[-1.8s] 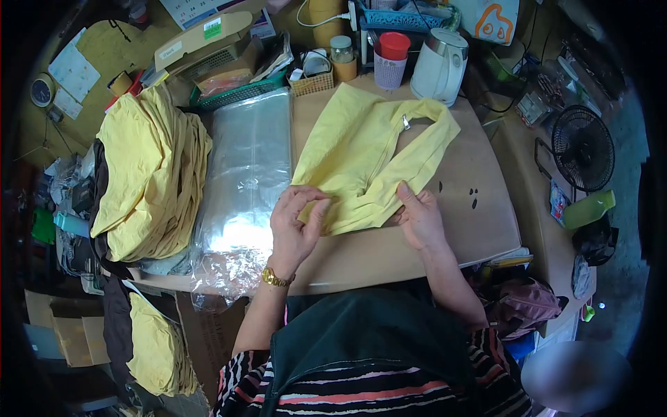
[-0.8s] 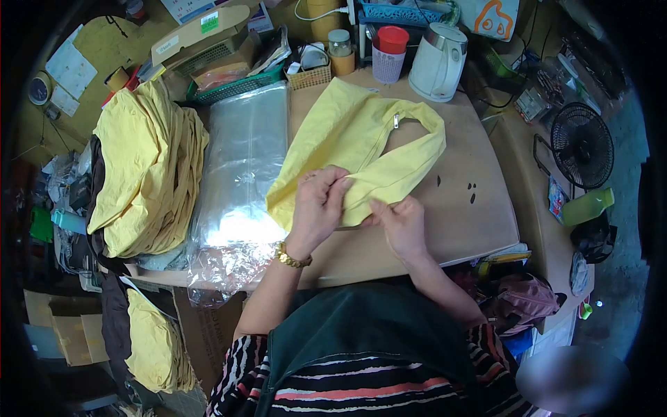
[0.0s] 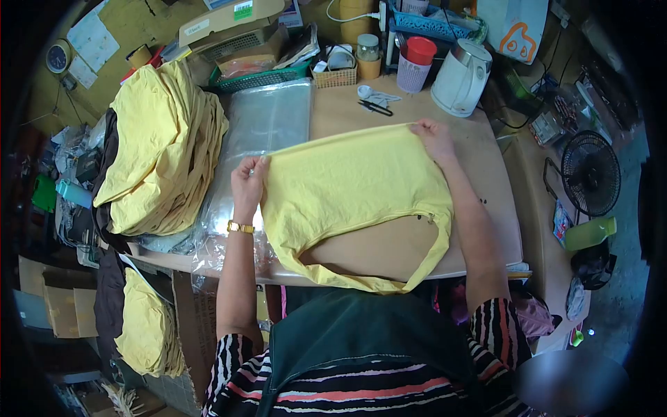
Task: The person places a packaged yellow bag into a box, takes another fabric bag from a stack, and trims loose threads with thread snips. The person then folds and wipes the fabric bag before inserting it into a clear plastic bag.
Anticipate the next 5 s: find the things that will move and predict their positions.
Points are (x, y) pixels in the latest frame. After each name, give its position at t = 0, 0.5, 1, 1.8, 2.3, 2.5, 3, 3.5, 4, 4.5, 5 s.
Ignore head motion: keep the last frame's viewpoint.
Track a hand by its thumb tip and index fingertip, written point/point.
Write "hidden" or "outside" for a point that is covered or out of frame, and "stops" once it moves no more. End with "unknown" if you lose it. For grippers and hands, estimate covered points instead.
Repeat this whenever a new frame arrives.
yellow fabric shoulder bag: (354, 182) (370, 104) (361, 173) (353, 179) (361, 194) (386, 184) (383, 189) (360, 190) (371, 202) (380, 198) (403, 191)
left hand: (265, 161)/(267, 161) (251, 159)/(250, 155) (290, 213)/(284, 189) (282, 181)/(281, 180) (294, 193)/(295, 193) (314, 193)/(312, 191) (326, 229)/(318, 232) (299, 188)/(298, 190) (289, 187)/(289, 195) (316, 191)/(312, 201) (343, 229)/(342, 243)
right hand: (411, 130)/(410, 132) (487, 157)/(481, 153) (447, 204)/(449, 189) (450, 177)/(447, 175) (443, 170)/(445, 165) (334, 192)/(339, 178) (332, 174)/(338, 182) (402, 194)/(411, 182) (465, 183)/(461, 185) (429, 167)/(443, 167) (332, 190)/(348, 191)

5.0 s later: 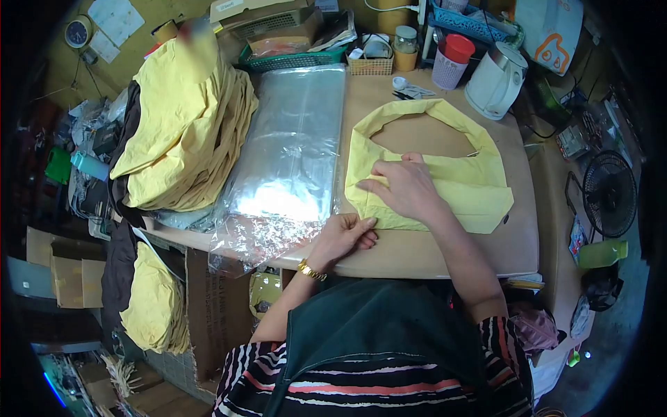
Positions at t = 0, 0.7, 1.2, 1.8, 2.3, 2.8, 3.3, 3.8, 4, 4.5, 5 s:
yellow fabric shoulder bag: (438, 188) (412, 189) (418, 186) (424, 177) (418, 170) (413, 193) (413, 195) (419, 198) (411, 197) stops
left hand: (372, 220)/(369, 234) (382, 212)/(373, 171) (338, 208)/(338, 207) (385, 208)/(382, 161) (400, 180)/(385, 147) (330, 227)/(338, 208) (334, 203)/(329, 173) (384, 214)/(365, 176) (384, 211)/(364, 174) (393, 214)/(376, 175) unknown
right hand: (367, 179)/(383, 181) (427, 218)/(428, 184) (478, 227)/(478, 224) (485, 208)/(491, 192) (435, 186)/(450, 161) (439, 217)/(455, 188) unknown

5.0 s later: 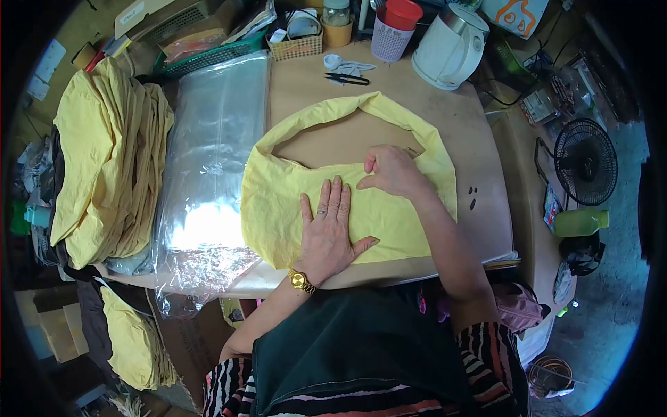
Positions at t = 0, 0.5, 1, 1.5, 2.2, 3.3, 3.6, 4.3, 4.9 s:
yellow fabric shoulder bag: (354, 203) (354, 202) (354, 204) (353, 205) (351, 205) (348, 206) (352, 213) (369, 217) (371, 214)
right hand: (366, 185)/(374, 171) (367, 184)/(373, 171) (367, 187)/(373, 171) (368, 184)/(375, 170) (369, 184)/(373, 170) (397, 203)/(411, 170) (393, 207)/(405, 176) (431, 259)/(435, 252) (390, 243)/(402, 202)

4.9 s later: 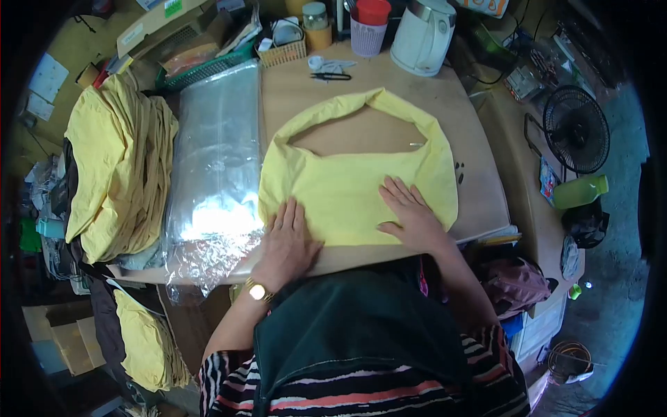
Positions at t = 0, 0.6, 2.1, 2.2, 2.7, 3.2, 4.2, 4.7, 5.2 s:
yellow fabric shoulder bag: (356, 190) (356, 168) (329, 166) (330, 167) (328, 168) (331, 182) (331, 177) (329, 168) (328, 169)
small grey-white wiping cloth: (335, 66) (335, 66) (347, 149) (344, 149) (343, 149) (334, 82) (328, 77) stops
left hand: (319, 240)/(300, 203) (253, 147)/(274, 134) (364, 210)/(348, 168) (365, 211)/(349, 168) (365, 211)/(348, 168) (366, 212)/(348, 167) (315, 172)/(316, 153) (316, 192)/(320, 161) (317, 194)/(330, 160)
right hand: (380, 219)/(388, 179) (452, 128)/(411, 115) (363, 160)/(356, 156) (358, 161)/(349, 158) (352, 154)/(347, 154) (340, 72)/(337, 72) (356, 157)/(351, 147) (364, 170)/(354, 162) (334, 73)/(333, 70)

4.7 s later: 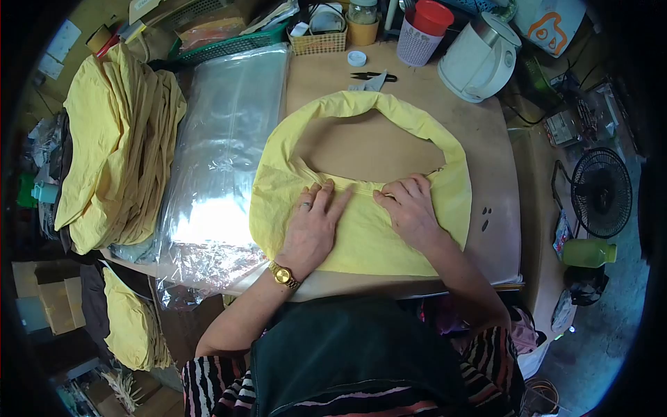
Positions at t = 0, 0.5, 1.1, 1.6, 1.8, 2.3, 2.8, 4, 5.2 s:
yellow fabric shoulder bag: (361, 217) (361, 216) (364, 220) (366, 221) (367, 223) (367, 223) (363, 207) (378, 180) (378, 180)
small grey-white wiping cloth: (371, 83) (362, 84) (364, 184) (371, 186) (374, 190) (366, 187) (356, 51) stops
left hand: (333, 218)/(344, 185) (334, 219)/(355, 185) (336, 219)/(355, 187) (336, 218)/(356, 188) (336, 219)/(357, 188) (337, 219)/(357, 189) (330, 216)/(344, 178) (197, 234)/(168, 203) (179, 221)/(176, 217)
right hand: (391, 205)/(382, 194) (374, 79)/(373, 75) (378, 189)/(368, 188) (382, 193)/(376, 193) (387, 193)/(380, 194) (379, 192)/(372, 194) (372, 87)/(368, 54) (178, 273)/(171, 267) (199, 251)/(193, 214)

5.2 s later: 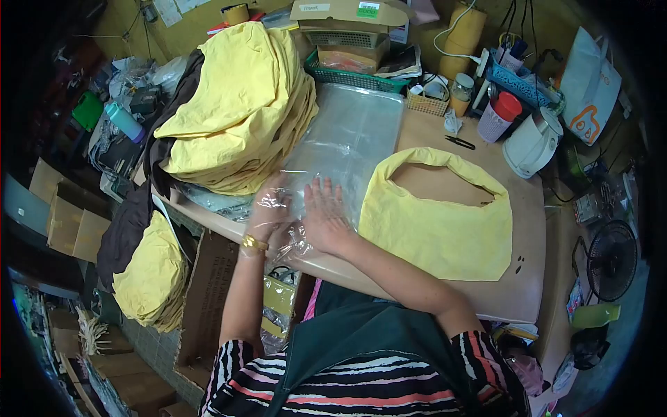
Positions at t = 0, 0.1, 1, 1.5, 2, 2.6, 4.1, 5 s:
clear plastic bag: hidden hidden (323, 189) (270, 224) (238, 271) (412, 261) (419, 257) (419, 259)
left hand: (294, 191)/(290, 188) (294, 193)/(292, 189) (293, 231)/(303, 236) (175, 292)/(181, 286) (322, 287)/(321, 281) (398, 236)/(400, 224) (411, 200)/(415, 214) (401, 212)/(399, 216)
right hand: (301, 222)/(310, 191) (297, 220)/(313, 183) (289, 218)/(297, 174) (298, 213)/(283, 185) (320, 249)/(315, 254) (475, 251)/(486, 228) (437, 220)/(446, 222) (429, 224)/(431, 227)

